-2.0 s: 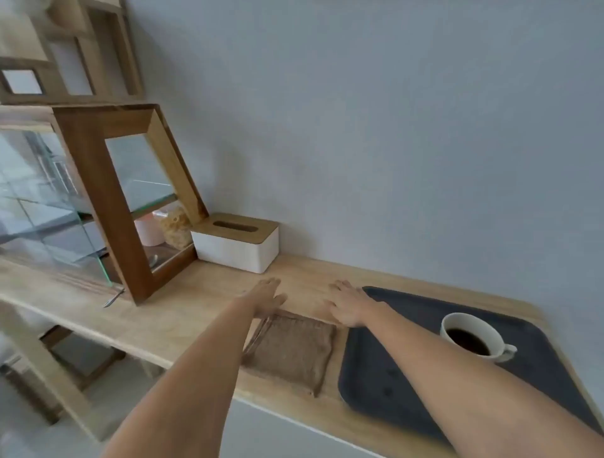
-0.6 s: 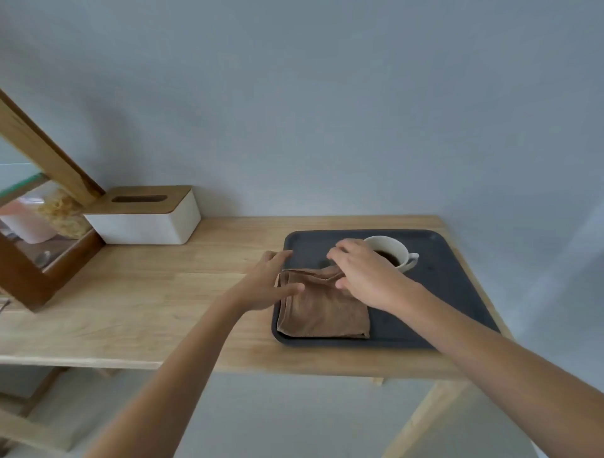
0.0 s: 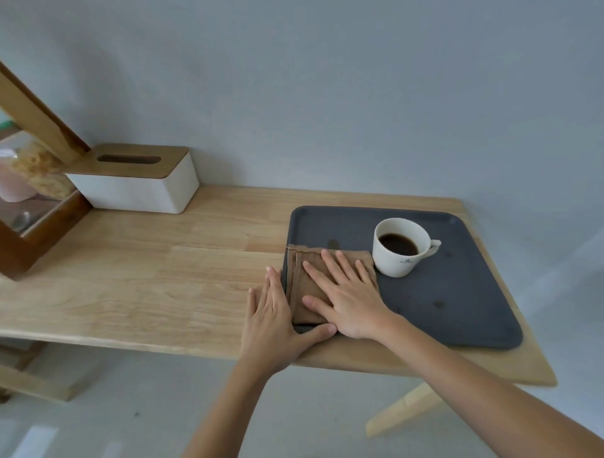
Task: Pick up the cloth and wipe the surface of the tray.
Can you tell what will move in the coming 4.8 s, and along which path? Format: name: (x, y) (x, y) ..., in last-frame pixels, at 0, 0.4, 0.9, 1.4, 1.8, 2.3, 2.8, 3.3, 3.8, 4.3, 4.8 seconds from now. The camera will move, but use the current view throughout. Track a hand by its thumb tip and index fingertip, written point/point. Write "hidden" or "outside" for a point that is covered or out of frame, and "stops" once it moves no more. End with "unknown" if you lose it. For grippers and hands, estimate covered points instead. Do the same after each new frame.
brown cloth: (328, 285) (323, 256) (321, 232) (350, 289) (414, 303) (463, 307) (413, 310) (333, 243) (326, 245) (411, 295) (469, 303)
left hand: (335, 326)/(264, 267) (333, 320)/(266, 264) (332, 319)/(277, 263) (333, 322)/(278, 264) (332, 322)/(279, 265) (332, 321)/(281, 266) (337, 323)/(283, 267) (333, 322)/(281, 266) (331, 319)/(278, 264) (330, 321)/(278, 265) (365, 282)/(331, 233)
right hand: (308, 298)/(306, 259) (304, 263)/(306, 236) (305, 239)/(304, 221) (352, 302)/(332, 282) (423, 318)/(397, 302) (465, 318)/(437, 301) (394, 314)/(371, 291) (333, 250)/(309, 229) (331, 256)/(310, 236) (399, 316)/(385, 297) (457, 270)/(462, 243)

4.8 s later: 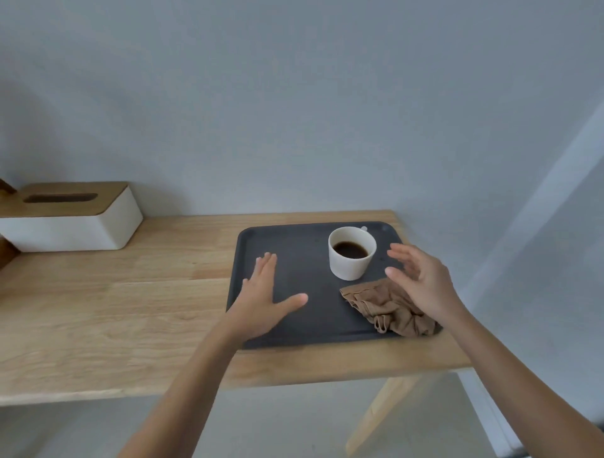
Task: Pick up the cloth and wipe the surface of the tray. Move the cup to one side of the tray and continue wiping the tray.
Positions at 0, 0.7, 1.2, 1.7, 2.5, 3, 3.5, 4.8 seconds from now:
brown cloth: (392, 307) (392, 307) (392, 307) (392, 307) (329, 248) (359, 237) (352, 277) (364, 298)
white cup of coffee: (351, 252) (316, 237) (264, 231) stops
left hand: (304, 294)/(271, 252) (303, 248)/(295, 229) (254, 241)/(246, 224) (277, 281)/(243, 259) (305, 309)/(264, 268) (303, 306)/(263, 270) (304, 306)/(266, 270) (366, 329)/(361, 295)
right hand: (386, 273)/(389, 249) (325, 254)/(328, 229) (274, 246)/(275, 221) (324, 265)/(319, 244) (303, 245)/(300, 236) (342, 235)/(337, 230) (326, 293)/(324, 271) (385, 325)/(380, 300)

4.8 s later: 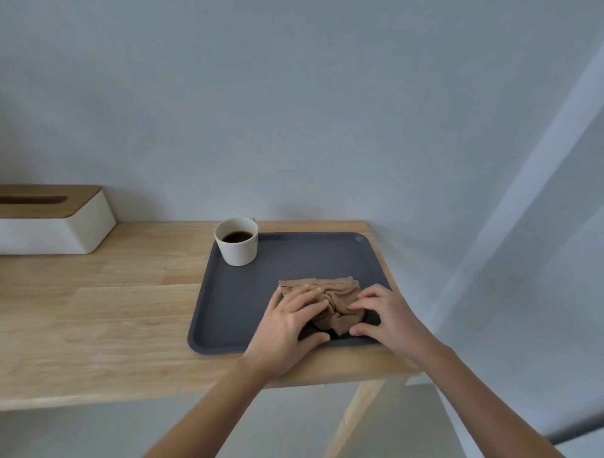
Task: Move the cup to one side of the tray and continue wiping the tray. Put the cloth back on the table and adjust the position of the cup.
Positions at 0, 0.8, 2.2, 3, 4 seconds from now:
brown cloth: (326, 302) (330, 277) (124, 326) stops
white cup of coffee: (237, 241) (237, 241) (237, 241) (237, 241) (303, 263)
left hand: (328, 333)/(326, 301) (301, 266)/(291, 281) (92, 358)/(113, 297) (217, 255)/(211, 237) (285, 262)/(290, 246)
right hand: (349, 330)/(345, 306) (341, 233)/(326, 240) (150, 347)/(162, 300) (250, 256)/(257, 229) (304, 282)/(321, 263)

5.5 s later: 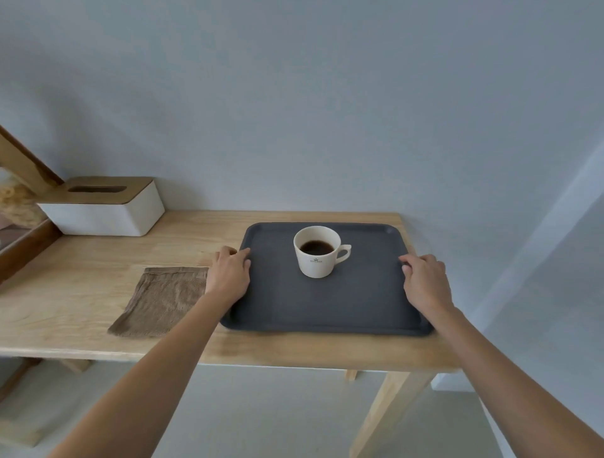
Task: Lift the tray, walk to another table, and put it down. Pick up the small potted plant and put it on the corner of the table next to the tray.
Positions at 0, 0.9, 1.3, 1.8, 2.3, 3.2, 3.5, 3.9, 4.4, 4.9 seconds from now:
white cup of coffee: (317, 251) (425, 274) outside outside outside hidden hidden hidden hidden hidden
dark gray tray: (326, 276) (415, 311) outside outside outside outside outside stops
left hand: (246, 259)/(246, 249) (340, 243)/(339, 248) (546, 307)/(541, 314) outside outside outside outside unknown
right hand: (409, 265)/(403, 258) (565, 348)/(558, 336) outside unknown

